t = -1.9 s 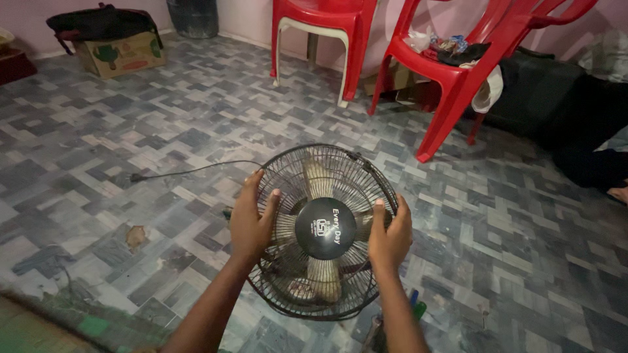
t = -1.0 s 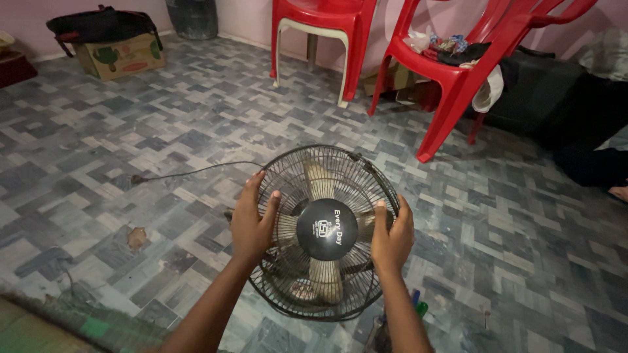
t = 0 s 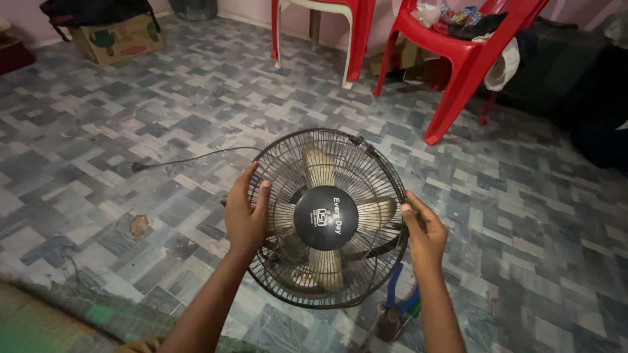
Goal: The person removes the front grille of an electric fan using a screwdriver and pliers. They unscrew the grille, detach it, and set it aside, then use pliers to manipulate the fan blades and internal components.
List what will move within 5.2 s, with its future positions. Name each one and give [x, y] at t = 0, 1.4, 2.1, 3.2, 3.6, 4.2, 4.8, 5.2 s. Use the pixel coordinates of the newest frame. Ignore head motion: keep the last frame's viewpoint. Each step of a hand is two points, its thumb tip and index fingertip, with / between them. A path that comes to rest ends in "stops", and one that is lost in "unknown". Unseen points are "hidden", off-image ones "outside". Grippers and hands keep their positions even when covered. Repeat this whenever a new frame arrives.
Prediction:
green-handled screwdriver: [413, 311] hidden [456, 207] [348, 145] [328, 92] [278, 91] [273, 100] [269, 119]
right hand: [403, 206]/[409, 192] [410, 301]/[421, 299] [457, 196]/[464, 198] [406, 134]/[434, 121] [375, 101]/[393, 87] [344, 114]/[354, 101] [337, 123]/[347, 110] [327, 143]/[325, 128]

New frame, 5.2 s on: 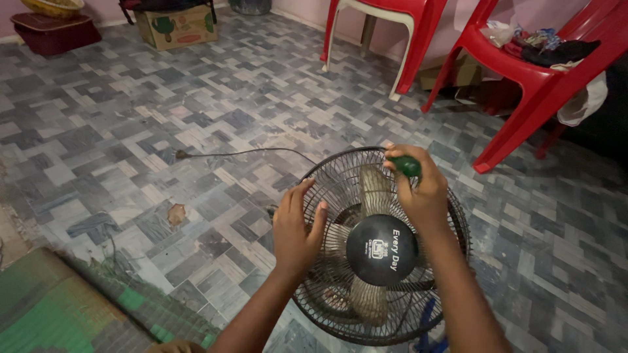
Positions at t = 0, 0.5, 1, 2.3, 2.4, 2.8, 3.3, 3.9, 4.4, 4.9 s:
green-handled screwdriver: [400, 164] [412, 115] [398, 97] [345, 162] [341, 162] [335, 157] [339, 137] [317, 112] [348, 121] [351, 105]
right hand: [395, 169]/[397, 153] [401, 111]/[419, 99] [391, 87]/[394, 83] [333, 169]/[336, 152] [334, 169]/[331, 153] [324, 167]/[323, 149] [328, 140]/[333, 126] [307, 100]/[313, 94] [346, 103]/[346, 114] [342, 97]/[359, 79]

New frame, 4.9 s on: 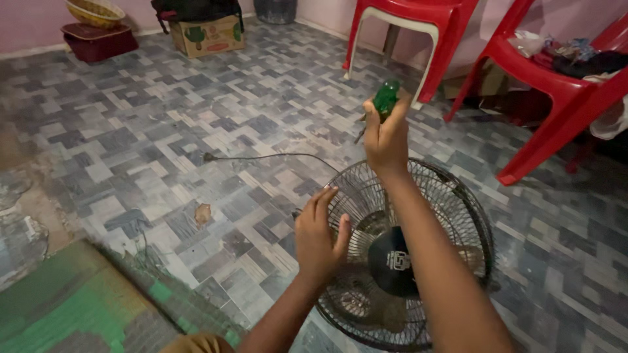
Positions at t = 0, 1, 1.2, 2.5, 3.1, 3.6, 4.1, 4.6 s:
black wire front grille with round logo plate: [400, 261] [407, 252] [409, 253] [398, 247] [408, 246] [406, 252] [403, 247] [400, 248]
green-handled screwdriver: [378, 111] [598, 298] [553, 309] [516, 300] [510, 273] [511, 286] [485, 218] [490, 232]
left hand: [346, 215]/[334, 188] [335, 229]/[318, 192] [304, 241]/[296, 227] [294, 230]/[317, 236] [349, 254]/[312, 213] [346, 259]/[302, 223] [366, 301]/[310, 278] [357, 289]/[303, 261]
right hand: [369, 103]/[387, 86] [588, 268]/[608, 269] [522, 285]/[541, 288] [481, 274]/[496, 293] [473, 245]/[490, 258] [474, 257]/[515, 257] [456, 199]/[480, 188] [464, 208]/[488, 203]

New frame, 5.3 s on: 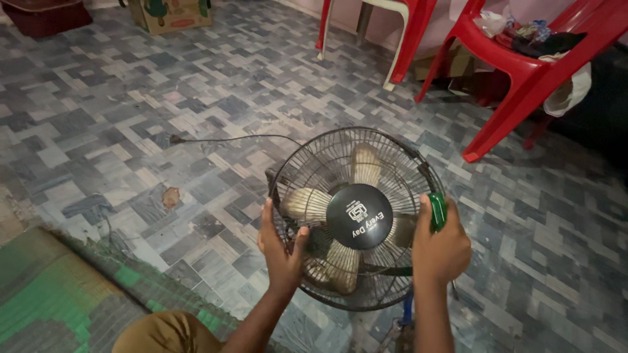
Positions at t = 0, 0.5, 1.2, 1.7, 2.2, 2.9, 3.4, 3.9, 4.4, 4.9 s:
black wire front grille with round logo plate: [359, 216] [355, 212] [355, 215] [353, 210] [366, 213] [372, 211] [371, 214] stops
electric fan body with four cream blades: [353, 219] [352, 217] [351, 219] [351, 215] [359, 218] stops
green-handled screwdriver: [440, 224] [429, 245] [428, 257] [423, 258] [442, 251] [400, 256] [401, 254] [490, 241] [470, 247] [468, 246]
left hand: [305, 229]/[268, 201] [302, 202]/[275, 172] [295, 197]/[282, 170] [264, 181]/[266, 181] [266, 229]/[301, 235] [270, 235]/[308, 233] [270, 236]/[301, 239] [280, 229]/[257, 225] [310, 221]/[277, 211] [304, 222]/[274, 211]
right hand: [422, 197]/[446, 197] [417, 220]/[448, 223] [413, 232]/[450, 230] [409, 234]/[449, 230] [427, 229]/[455, 219] [368, 248]/[418, 212] [370, 243]/[414, 213] [466, 221]/[480, 233] [455, 222]/[453, 247] [452, 221]/[452, 249]

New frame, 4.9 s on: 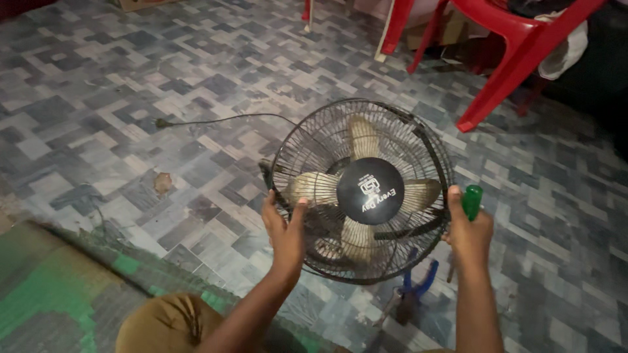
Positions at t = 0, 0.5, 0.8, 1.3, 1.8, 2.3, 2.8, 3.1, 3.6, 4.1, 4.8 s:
black wire front grille with round logo plate: [371, 190] [367, 189] [362, 191] [358, 191] [353, 201] [353, 217] [360, 221] [380, 217] [395, 205] [398, 220] [496, 194]
electric fan body with four cream blades: [361, 193] [361, 193] [358, 192] [358, 189] [363, 190] [366, 194] [372, 196] [378, 201] [378, 201] [378, 201] [360, 190]
green-handled screwdriver: [468, 214] [476, 219] [493, 225] [489, 214] [514, 226] [530, 262] [556, 273] [552, 263] [548, 270] [614, 341] [516, 283]
left hand: [302, 201]/[270, 192] [294, 197]/[270, 192] [297, 198]/[275, 191] [293, 177]/[281, 163] [276, 180]/[270, 173] [271, 198]/[268, 188] [272, 201]/[267, 190] [280, 197]/[272, 183] [283, 180]/[274, 160] [265, 134]/[301, 116] [306, 145]/[281, 133]
right hand: [452, 190]/[452, 218] [456, 194]/[458, 193] [466, 198]/[476, 196] [459, 190]/[462, 192] [456, 213]/[476, 207] [457, 249]/[482, 230] [494, 263]/[499, 255] [538, 232]/[519, 244] [555, 241]/[535, 248] [518, 332]/[516, 311] [489, 265]/[513, 273]

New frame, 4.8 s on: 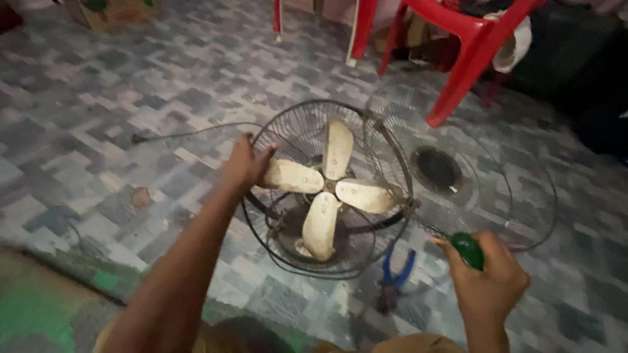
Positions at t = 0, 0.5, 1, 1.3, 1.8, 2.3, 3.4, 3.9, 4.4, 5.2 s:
black wire front grille with round logo plate: [446, 175] [439, 170] [441, 166] [429, 192] [420, 208] [416, 212] [408, 206] stops
electric fan body with four cream blades: [330, 185] [324, 182] [301, 157] [315, 164] [318, 174] stops
green-handled screwdriver: [471, 255] [470, 251] [458, 206] [436, 214] [411, 236] [406, 246] [432, 181] [381, 175] [371, 178] [403, 193]
left hand: [275, 146]/[251, 137] [249, 147]/[246, 152] [223, 150]/[222, 154] [235, 145]/[231, 145] [242, 143]/[236, 147] [242, 144]/[236, 148] [244, 147]/[237, 151] [243, 148]/[236, 153] [243, 148]/[236, 154] [259, 151]/[240, 157]
right hand: [447, 242]/[467, 246] [437, 240]/[468, 251] [428, 199]/[458, 206] [412, 215]/[434, 211] [400, 238]/[415, 234] [395, 253]/[409, 243] [455, 150]/[432, 163] [399, 149]/[384, 165] [383, 164]/[377, 169] [411, 203]/[417, 195]

